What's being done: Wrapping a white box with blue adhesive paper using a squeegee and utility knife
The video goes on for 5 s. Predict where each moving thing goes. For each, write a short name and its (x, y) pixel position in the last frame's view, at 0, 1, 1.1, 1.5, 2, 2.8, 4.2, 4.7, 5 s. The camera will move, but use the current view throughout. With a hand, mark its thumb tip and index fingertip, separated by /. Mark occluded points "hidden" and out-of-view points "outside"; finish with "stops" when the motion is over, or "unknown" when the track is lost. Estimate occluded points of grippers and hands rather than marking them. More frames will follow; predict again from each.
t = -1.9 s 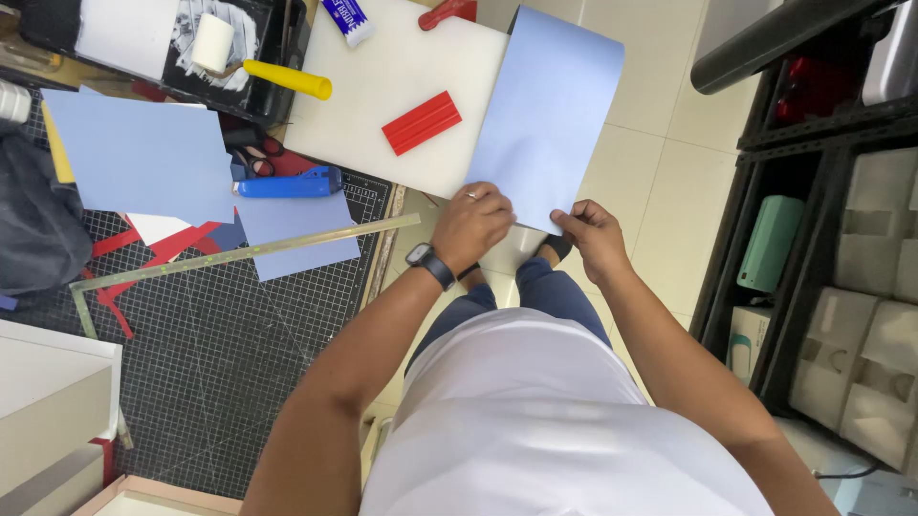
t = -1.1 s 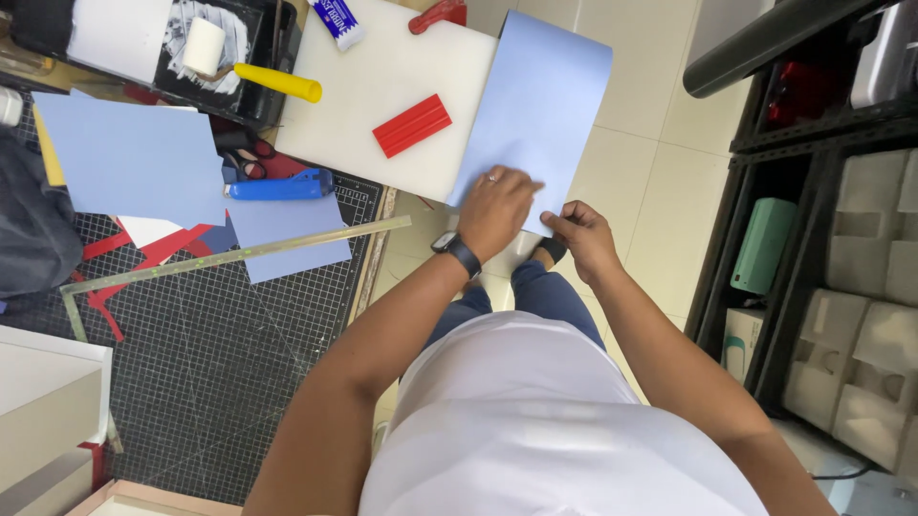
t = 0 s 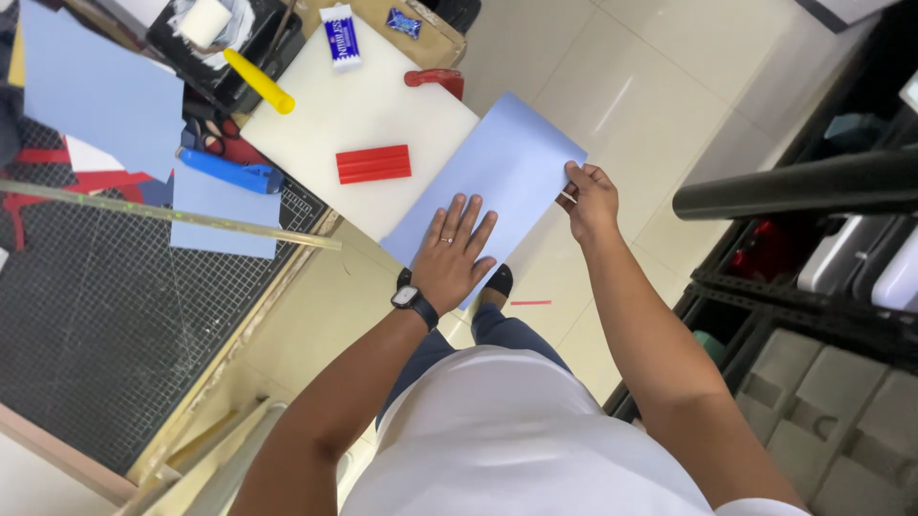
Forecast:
box covered with light blue paper: (491, 193) (481, 203) (471, 208) (469, 219) (468, 212) (464, 220) (463, 212) stops
red plastic squeegee: (373, 163) (373, 163) (373, 163) (354, 158) (434, 278) (438, 307) (496, 153) (496, 182) (510, 188)
left hand: (494, 259)/(494, 213) (492, 261)/(475, 217) (478, 263)/(453, 224) (428, 276)/(405, 268) (407, 271)/(403, 259) (421, 302)/(401, 264) (417, 298)/(397, 263) (410, 286)/(400, 262) (408, 274)/(399, 263)
right hand: (571, 164)/(574, 172) (590, 143)/(614, 134) (504, 145)/(510, 133) (361, 175)/(344, 146) (459, 276)/(427, 281) (447, 302)/(436, 301) (503, 165)/(500, 140) (507, 200)/(508, 176) (519, 200)/(510, 177)

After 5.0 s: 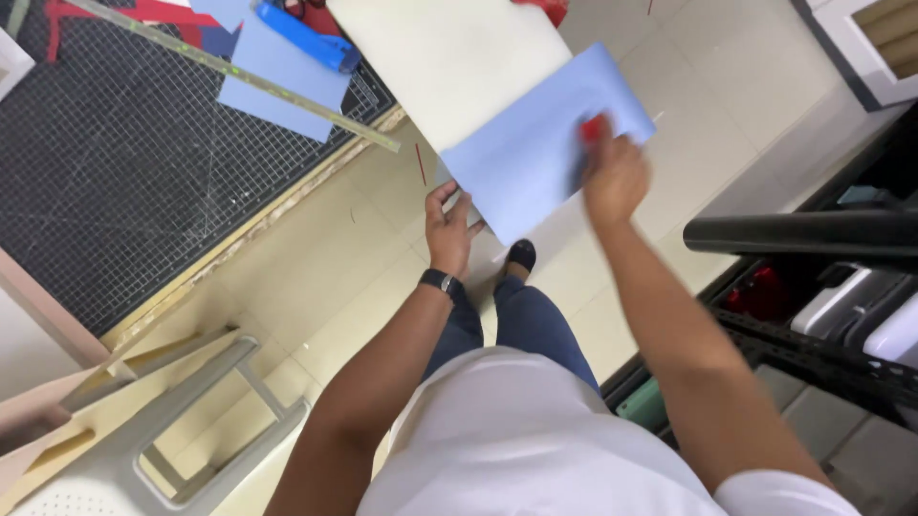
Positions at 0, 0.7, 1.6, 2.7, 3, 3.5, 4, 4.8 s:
box covered with light blue paper: (546, 142) (551, 139) (561, 134) (565, 136) (563, 135) (556, 141) (552, 141) (547, 142)
red plastic squeegee: (592, 132) (503, 209) (662, 139) (553, 174) (504, 209) (547, 183) (496, 249) (529, 199)
left hand: (466, 194)/(455, 183) (476, 194)/(455, 187) (550, 203)/(537, 164) (495, 178)/(500, 151) (496, 178)/(500, 150) (494, 180)/(498, 154) (492, 184)/(494, 164) (511, 234)/(501, 191)
right hand: (600, 145)/(601, 116) (519, 224)/(500, 195) (653, 152)/(687, 119) (572, 177)/(575, 142) (515, 227)/(505, 194) (556, 198)/(556, 164) (506, 260)/(496, 251) (543, 213)/(528, 187)

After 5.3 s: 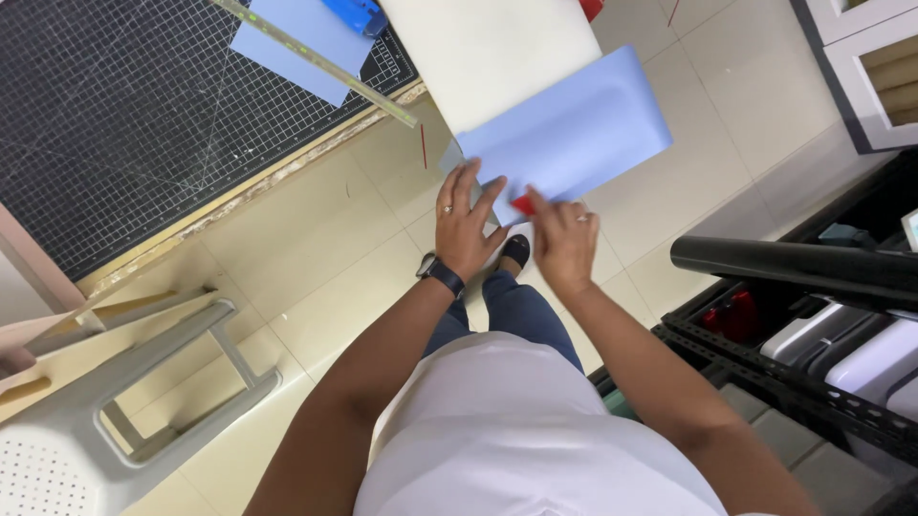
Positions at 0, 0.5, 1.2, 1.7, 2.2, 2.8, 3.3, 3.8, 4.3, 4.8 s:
red plastic squeegee: (524, 205) (502, 216) (490, 183) (523, 126) (608, 86) (503, 191) (523, 189) (597, 157) (634, 149) (560, 181)
left hand: (505, 224)/(503, 178) (507, 221)/(456, 165) (478, 196)/(463, 170) (469, 180)/(465, 170) (468, 172)/(467, 166) (489, 172)/(461, 168) (490, 174)/(461, 168) (488, 175)/(459, 168) (567, 193)/(564, 157) (553, 197)/(558, 157)
right hand: (536, 219)/(529, 190) (513, 227)/(504, 205) (508, 196)/(490, 169) (538, 146)/(527, 122) (606, 103)/(622, 71) (511, 217)/(503, 181) (533, 215)/(519, 178) (604, 177)/(607, 150) (621, 147)/(634, 135) (562, 199)/(564, 165)

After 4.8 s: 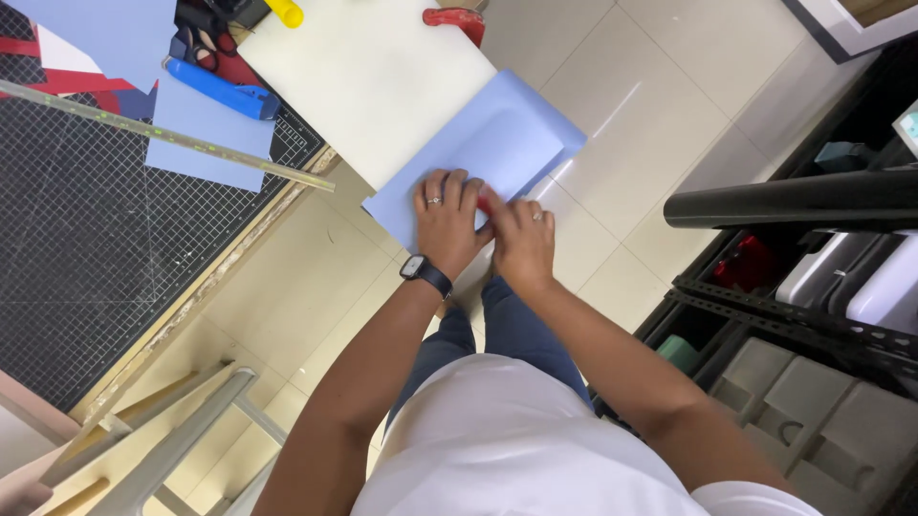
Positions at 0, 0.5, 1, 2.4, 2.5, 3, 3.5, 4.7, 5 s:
box covered with light blue paper: (476, 163) (475, 164) (473, 166) (472, 186) (474, 187) (472, 184) (473, 182) (462, 171) (464, 172)
red plastic squeegee: (486, 205) (532, 171) (583, 122) (535, 113) (529, 101) (559, 143) (536, 119) (492, 142) (476, 150)
left hand: (489, 219)/(479, 183) (489, 220)/(476, 173) (488, 221)/(482, 176) (537, 77)/(539, 58) (536, 77)/(536, 61) (536, 72)/(532, 66) (534, 72)/(536, 60) (452, 227)/(375, 222) (440, 211)/(374, 220)
right hand: (495, 221)/(485, 190) (548, 191)/(537, 159) (585, 142)/(593, 108) (552, 109)/(538, 108) (547, 95)/(532, 94) (579, 133)/(563, 138) (557, 106)/(541, 112) (508, 138)/(497, 137) (491, 143)/(482, 143)

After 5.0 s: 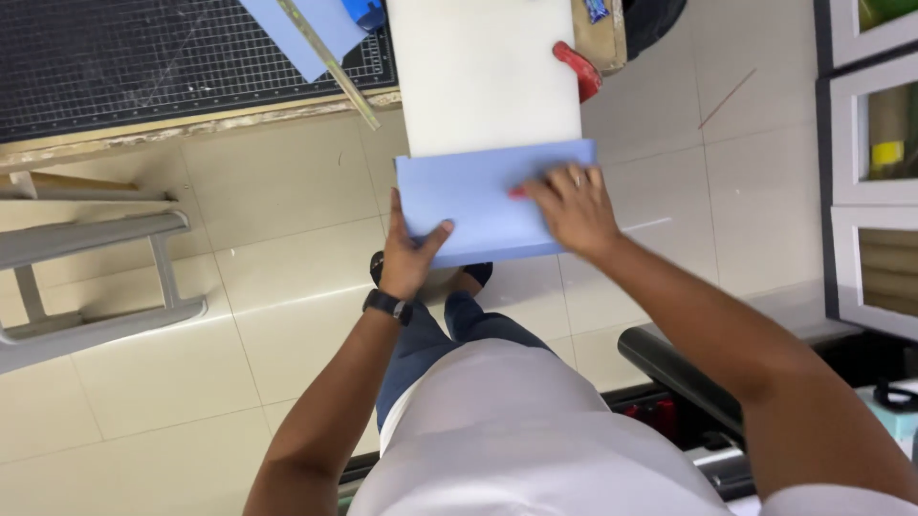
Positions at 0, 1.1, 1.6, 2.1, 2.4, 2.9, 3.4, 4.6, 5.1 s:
red plastic squeegee: (518, 192) (431, 172) (422, 206) (405, 179) (406, 204) (421, 219) (431, 246) (505, 210) (437, 248)
left hand: (452, 220)/(392, 185) (460, 221)/(404, 186) (463, 227)/(408, 188) (457, 257)/(413, 189) (403, 230)/(413, 193) (407, 228)/(410, 191) (410, 230)/(414, 195) (430, 226)/(415, 194) (435, 217)/(419, 194)
right hand: (534, 196)/(527, 190) (451, 178)/(436, 170) (445, 208)/(426, 199) (424, 181)/(410, 172) (427, 204)/(416, 200) (441, 219)/(431, 216) (444, 241)/(427, 243) (514, 223)/(513, 189) (444, 270)/(444, 234)

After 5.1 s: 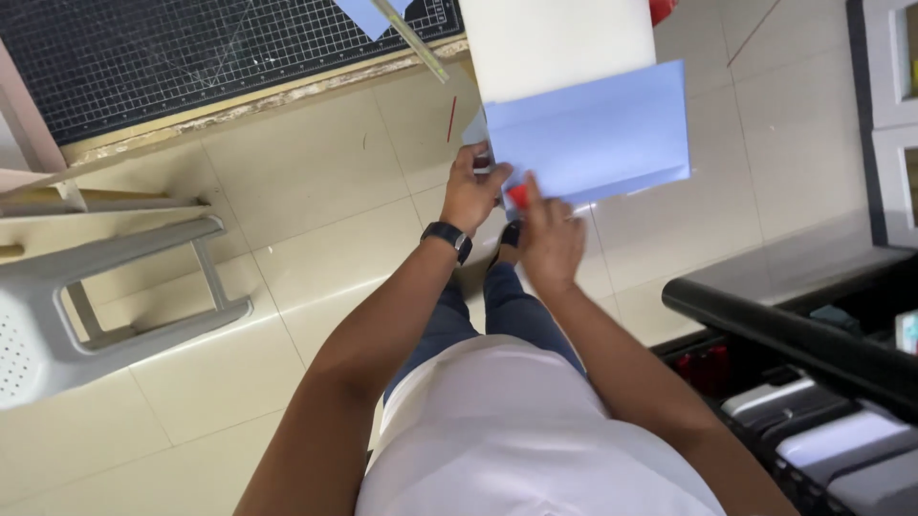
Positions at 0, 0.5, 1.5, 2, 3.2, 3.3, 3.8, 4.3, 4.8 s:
red plastic squeegee: (519, 195) (580, 178) (548, 180) (656, 141) (651, 102) (612, 117) (554, 161) (544, 179) (665, 161)
left hand: (512, 165)/(488, 146) (504, 160)/(483, 148) (505, 157)/(482, 146) (497, 151)/(481, 146) (477, 133)/(485, 147) (479, 130)/(487, 144) (495, 127)/(491, 142) (503, 135)/(492, 146) (572, 200)/(583, 152)
right hand: (526, 218)/(530, 177) (578, 199)/(594, 168) (552, 201)/(558, 169) (648, 155)/(685, 121) (646, 122)/(674, 79) (616, 151)/(621, 129) (567, 187)/(560, 148) (560, 199)/(548, 165) (659, 175)/(688, 142)

